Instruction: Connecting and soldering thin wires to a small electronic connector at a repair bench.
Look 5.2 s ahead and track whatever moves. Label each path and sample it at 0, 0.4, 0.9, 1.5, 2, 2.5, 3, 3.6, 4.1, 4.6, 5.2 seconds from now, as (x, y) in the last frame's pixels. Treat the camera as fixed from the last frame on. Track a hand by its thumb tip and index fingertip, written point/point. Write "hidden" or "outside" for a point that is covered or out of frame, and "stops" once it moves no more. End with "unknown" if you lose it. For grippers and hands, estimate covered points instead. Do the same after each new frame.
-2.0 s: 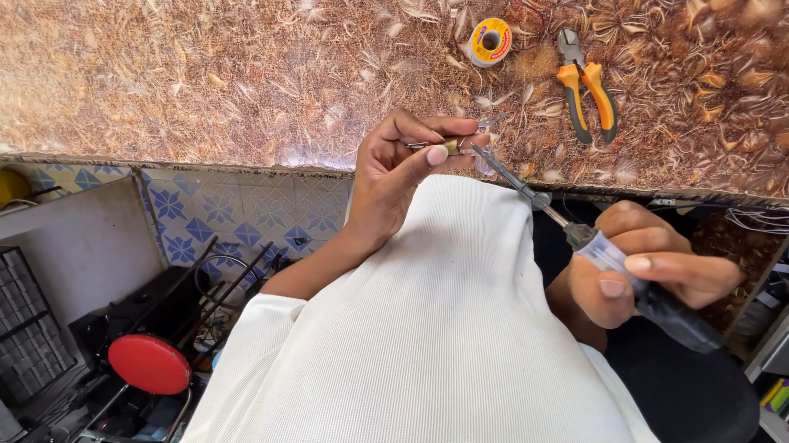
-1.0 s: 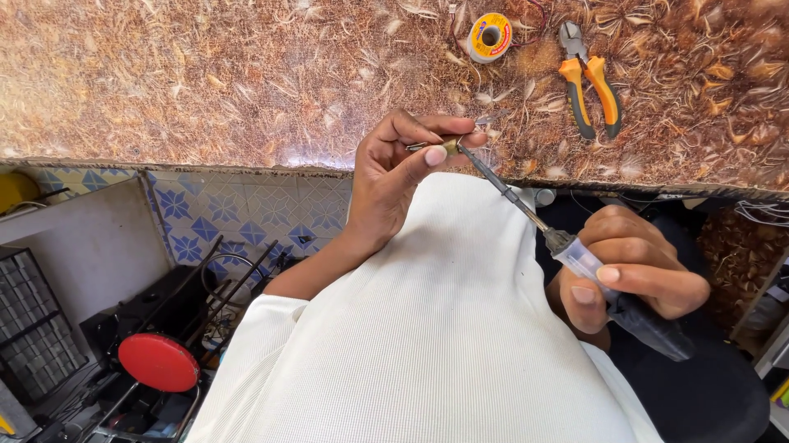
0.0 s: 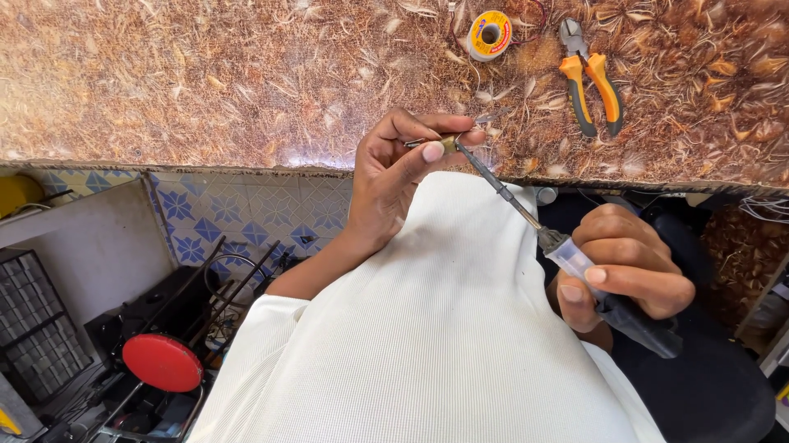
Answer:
soldering iron: (556, 245) (542, 253) (531, 251) (539, 247) (535, 246) (534, 247) (537, 248) (567, 241) (572, 241) (569, 242) (557, 241)
right hand: (574, 281)/(609, 274) (547, 291)/(576, 288) (537, 287)/(559, 281) (547, 284)/(571, 279) (542, 282)/(567, 277) (541, 284)/(565, 277) (546, 284)/(573, 279) (585, 272)/(627, 261) (592, 270)/(631, 263) (591, 273)/(629, 264) (581, 275)/(612, 265)

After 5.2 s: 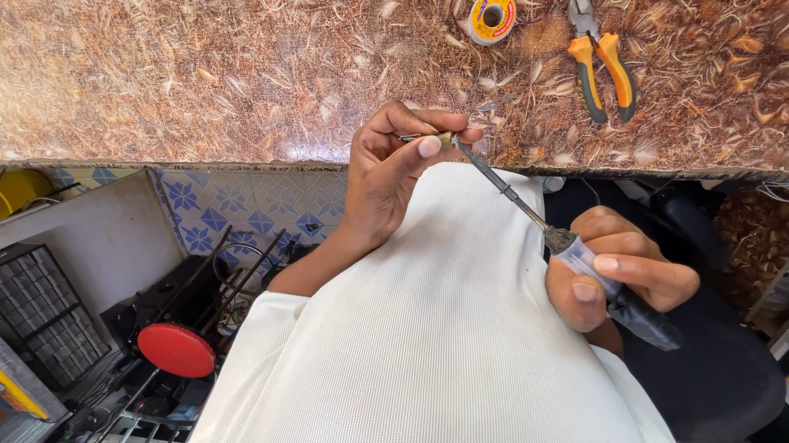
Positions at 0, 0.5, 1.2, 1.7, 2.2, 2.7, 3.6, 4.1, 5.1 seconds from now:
soldering iron: (563, 242) (575, 239) (606, 209) (602, 208) (603, 212) (608, 213) (546, 47) (539, 36) (643, 150)
small brass connector with wire leads: (445, 140) (445, 140) (449, 146) (451, 148) (452, 146) (445, 132) (464, 110) (462, 80) (453, 83)
yellow spool of solder wire: (491, 18) (491, 18) (491, 18) (491, 18) (491, 18) (491, 18) (497, 5) outside outside
left hand: (436, 143)/(426, 142) (435, 143)/(426, 140) (439, 149)/(432, 143) (441, 150)/(438, 145) (441, 149)/(438, 143) (436, 137)/(429, 132) (454, 111)/(447, 110) (448, 77)/(443, 80) (436, 82)/(434, 80)
right hand: (588, 279)/(622, 267) (607, 266)/(640, 262) (657, 218)/(660, 210) (654, 216)/(658, 210) (652, 221)/(659, 211) (656, 229)/(665, 221) (516, 89)/(544, 62) (511, 90)/(539, 63) (664, 209)/(660, 172)

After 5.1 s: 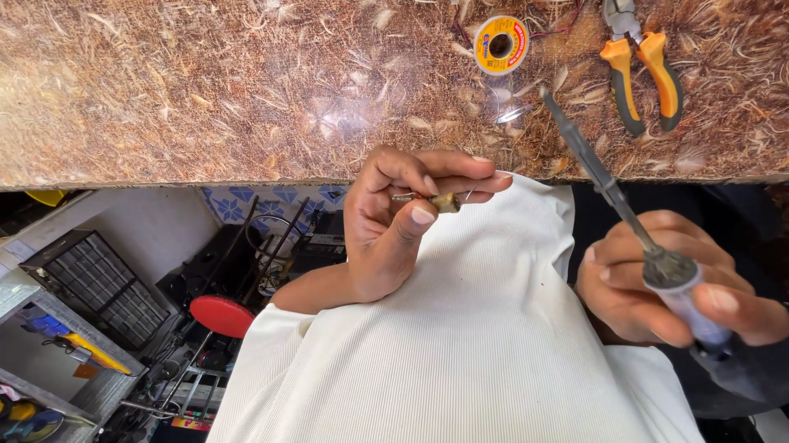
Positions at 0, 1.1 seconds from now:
soldering iron: (666, 265) (643, 295)
right hand: (679, 349)/(683, 291) (710, 357)/(684, 310)

